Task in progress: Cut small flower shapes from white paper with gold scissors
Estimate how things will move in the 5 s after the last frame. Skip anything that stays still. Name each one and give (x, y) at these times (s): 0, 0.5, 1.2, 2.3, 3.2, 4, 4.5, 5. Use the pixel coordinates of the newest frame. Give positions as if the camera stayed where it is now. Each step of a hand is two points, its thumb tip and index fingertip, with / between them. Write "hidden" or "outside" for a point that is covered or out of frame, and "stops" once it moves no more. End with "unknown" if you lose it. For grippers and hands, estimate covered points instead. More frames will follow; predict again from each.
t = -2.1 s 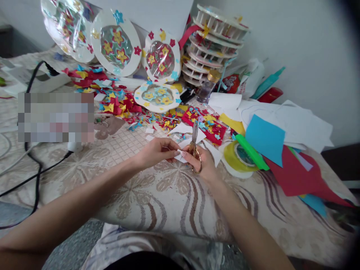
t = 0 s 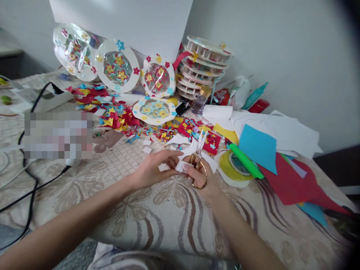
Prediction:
gold scissors: (199, 159) (195, 158) (197, 158) (197, 159) (191, 159) (182, 168) (176, 168) (176, 167)
small white paper piece: (182, 166) (180, 167) (180, 167) (181, 166) (175, 164) (168, 147) stops
left hand: (178, 172)/(183, 156) (179, 172)/(185, 162) (178, 175)/(184, 158) (180, 171)/(180, 163) (178, 163)/(173, 163) (167, 145)/(164, 148) (168, 148)/(166, 150) (168, 148)/(166, 150)
right hand: (183, 166)/(184, 167) (183, 165)/(183, 168) (182, 167)/(183, 167) (182, 166)/(183, 169) (180, 164)/(180, 167) (179, 167)/(174, 175) (170, 170)/(176, 181) (171, 170)/(175, 180)

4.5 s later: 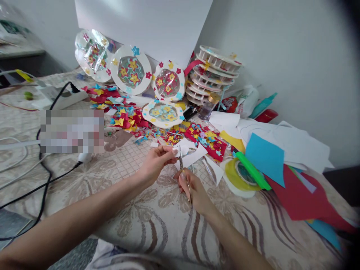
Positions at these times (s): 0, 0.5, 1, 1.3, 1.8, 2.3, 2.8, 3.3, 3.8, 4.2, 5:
gold scissors: (183, 172) (183, 171) (183, 172) (183, 171) (183, 172) (182, 173) (190, 170) (203, 160) (202, 161) (201, 161) (200, 162)
small white paper piece: (177, 151) (178, 152) (177, 152) (177, 153) (177, 153) (179, 154) (173, 147) (186, 169) (186, 169) (185, 167) (183, 168)
left hand: (178, 151)/(175, 153) (178, 151)/(175, 153) (178, 152)/(175, 153) (178, 152)/(175, 153) (178, 152)/(174, 154) (178, 153)/(172, 153) (173, 146)/(169, 149) (187, 171)/(181, 167) (169, 152)/(167, 149) (175, 155)/(172, 153) (187, 170)/(182, 168)
right hand: (178, 174)/(182, 184) (179, 173)/(182, 184) (179, 172)/(182, 184) (180, 173)/(180, 185) (177, 173)/(181, 186) (175, 172)/(180, 185) (191, 171)/(184, 183) (192, 165)/(191, 169) (190, 167)/(190, 167) (190, 167)/(189, 166) (186, 169)/(186, 166)

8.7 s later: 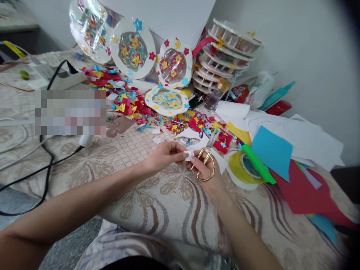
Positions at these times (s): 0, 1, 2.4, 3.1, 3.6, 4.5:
gold scissors: (206, 152) (207, 153) (190, 161) (189, 163) (190, 160) (202, 153)
small white paper piece: (189, 155) (190, 155) (182, 142) (181, 142) (181, 144) (181, 147)
left hand: (190, 155)/(187, 155) (192, 158)/(188, 154) (184, 142)/(179, 142) (184, 142)/(179, 143) (184, 146)/(181, 145) (186, 149)/(181, 149)
right hand: (190, 157)/(189, 156) (192, 158)/(191, 156) (187, 165)/(184, 174) (183, 165)/(187, 176) (185, 160)/(187, 174) (192, 158)/(192, 160)

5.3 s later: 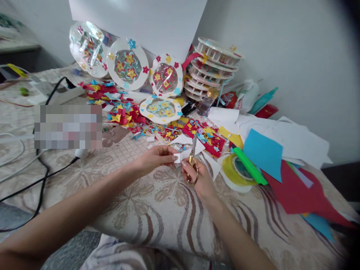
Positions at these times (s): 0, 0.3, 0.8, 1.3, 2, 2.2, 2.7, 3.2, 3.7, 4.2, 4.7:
gold scissors: (192, 157) (192, 159) (199, 155) (200, 155) (203, 154) (202, 153) (202, 154) (202, 153) (206, 153) (210, 157) (214, 158)
small white paper piece: (177, 158) (178, 162) (156, 146) (151, 145) stops
long white paper strip: (188, 152) (188, 152) (188, 152) (188, 152) (188, 152) (188, 152) (182, 156) (184, 153) (188, 148) (207, 147) (215, 146)
left hand: (179, 159)/(178, 157) (180, 163)/(179, 160) (158, 148)/(155, 144) (153, 145)/(152, 140) (169, 159)/(164, 159) (168, 161)/(163, 160) (174, 163)/(173, 162) (177, 167)/(177, 167) (181, 160)/(178, 161) (181, 166)/(182, 167) (180, 169)/(181, 172)
right hand: (183, 163)/(183, 167) (183, 164)/(183, 166) (188, 160)/(189, 163) (190, 159)/(190, 161) (197, 158)/(198, 159) (197, 158)/(199, 160) (195, 158)/(199, 159) (192, 157)/(195, 159) (195, 154)/(198, 155) (200, 153)/(201, 156) (207, 151)/(207, 152)

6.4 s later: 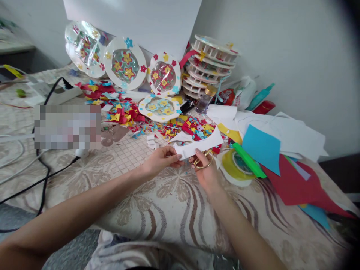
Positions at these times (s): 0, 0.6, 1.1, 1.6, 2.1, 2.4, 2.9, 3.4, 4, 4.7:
gold scissors: (205, 157) (208, 155) (205, 156) (202, 158) (201, 158) (197, 158) (195, 157) (204, 158) (188, 160) (191, 160)
long white paper strip: (200, 146) (204, 144) (202, 146) (201, 146) (200, 146) (200, 145) (202, 143) (192, 135) (203, 153) (204, 154)
left hand: (184, 156)/(177, 156) (182, 155)/(176, 153) (183, 156)/(177, 156) (182, 154)/(178, 154) (182, 153)/(178, 154) (182, 152)/(179, 154) (184, 154)/(180, 157) (177, 145)/(173, 151) (183, 155)/(177, 159) (181, 154)/(177, 159)
right hand: (196, 150)/(196, 150) (200, 149)/(201, 149) (199, 149)/(198, 150) (196, 150)/(196, 150) (195, 150)/(194, 149) (188, 152)/(189, 153) (185, 154)/(188, 151) (198, 152)/(197, 157) (182, 164)/(181, 154) (184, 162)/(182, 156)

